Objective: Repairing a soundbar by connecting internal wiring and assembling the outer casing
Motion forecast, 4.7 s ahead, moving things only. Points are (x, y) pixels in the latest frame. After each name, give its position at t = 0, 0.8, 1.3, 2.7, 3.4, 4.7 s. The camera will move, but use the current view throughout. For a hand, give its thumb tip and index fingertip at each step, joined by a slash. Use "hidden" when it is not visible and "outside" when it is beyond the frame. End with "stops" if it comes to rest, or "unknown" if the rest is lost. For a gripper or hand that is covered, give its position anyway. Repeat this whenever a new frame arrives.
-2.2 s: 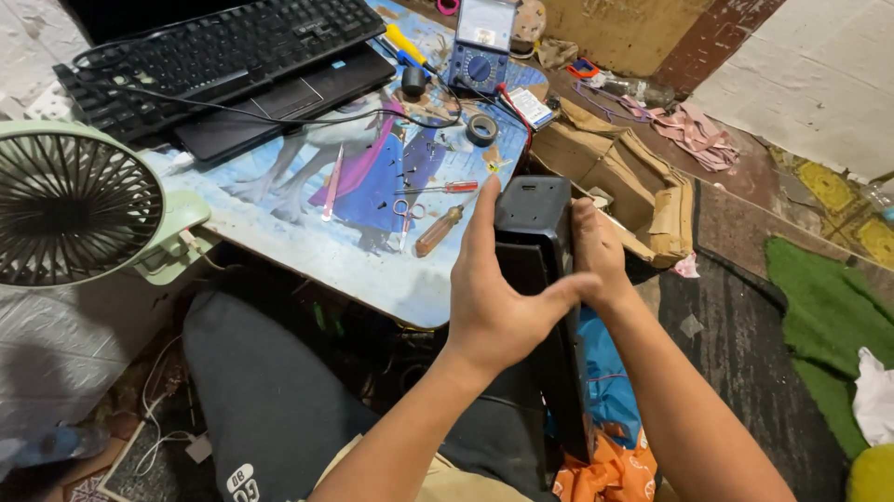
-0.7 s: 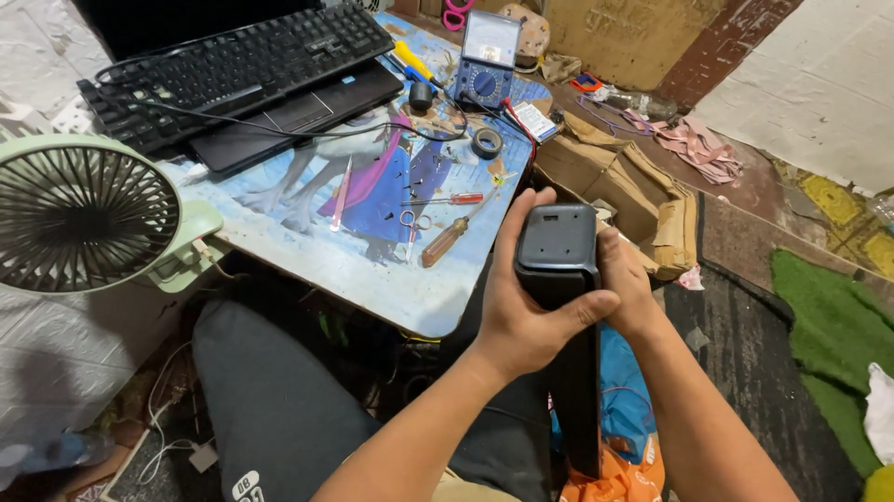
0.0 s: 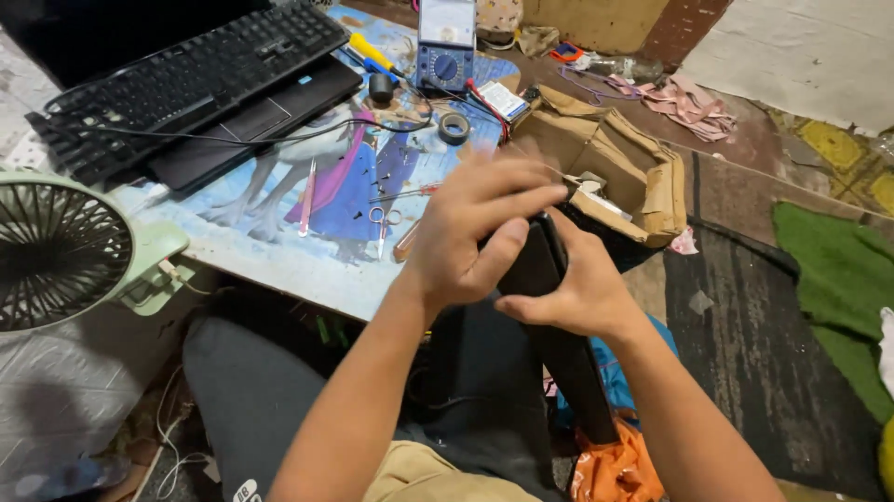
long black soundbar: (556, 335) (553, 312) (540, 323) (525, 305) (531, 313) (531, 290)
left hand: (524, 226)/(564, 195) (547, 254)/(535, 151) (546, 186)/(495, 192) (560, 252)/(511, 255) (541, 230)/(527, 159) (502, 196)/(530, 162)
right hand: (497, 303)/(515, 222) (495, 285)/(513, 193) (474, 267)/(496, 215) (494, 308)/(549, 322) (497, 294)/(519, 248) (528, 310)/(503, 251)

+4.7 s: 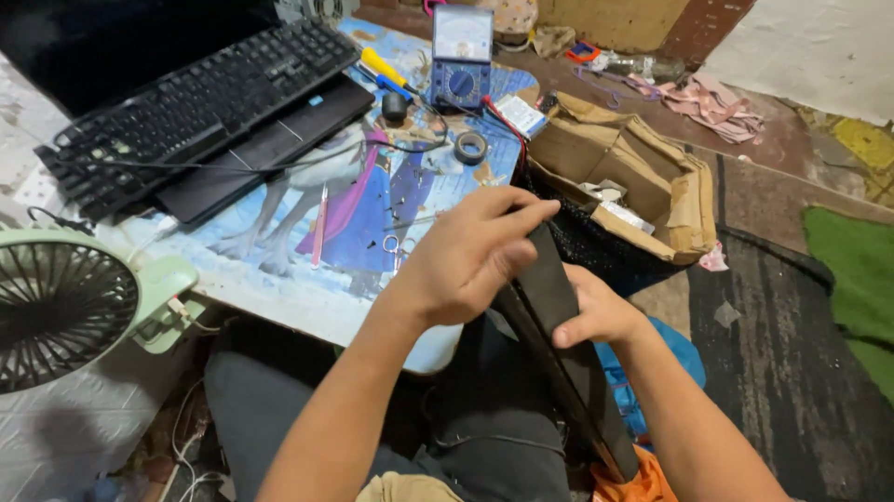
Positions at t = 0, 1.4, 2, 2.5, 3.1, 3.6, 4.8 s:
long black soundbar: (556, 335) (514, 293) (538, 319) (532, 313) (545, 317) (537, 322) (515, 287)
left hand: (528, 246)/(556, 202) (492, 205)/(540, 240) (501, 193)/(527, 193) (475, 217)/(498, 186) (473, 232)/(500, 181) (466, 247)/(502, 192) (489, 196)/(506, 207)
right hand: (550, 349)/(523, 283) (477, 314)/(515, 229) (524, 257)/(507, 219) (503, 268)/(500, 219) (494, 228)/(474, 233) (483, 231)/(469, 217) (484, 331)/(518, 232)

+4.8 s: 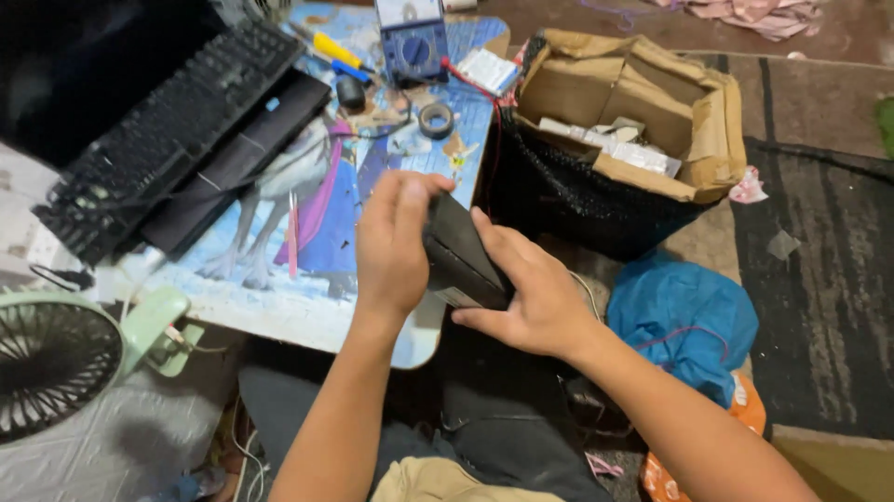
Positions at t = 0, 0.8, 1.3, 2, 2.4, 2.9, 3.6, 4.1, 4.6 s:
long black soundbar: (472, 268) (481, 267) (491, 266) (497, 251) (514, 294) (538, 345) (536, 358) (511, 352) (491, 392)
left hand: (417, 180)/(446, 185) (426, 204)/(468, 213) (432, 199)/(473, 207) (495, 283)/(498, 167) (529, 297)/(513, 231) (523, 376)/(483, 251) (443, 295)/(495, 262) (424, 331)/(384, 231) (482, 399)/(413, 288)
right hand: (455, 316)/(471, 208) (468, 308)/(482, 205) (475, 313)/(484, 205) (488, 294)/(506, 210) (509, 350)/(515, 257) (539, 381)/(530, 306) (519, 327)/(479, 270) (498, 352)/(479, 289) (474, 409)/(486, 330)

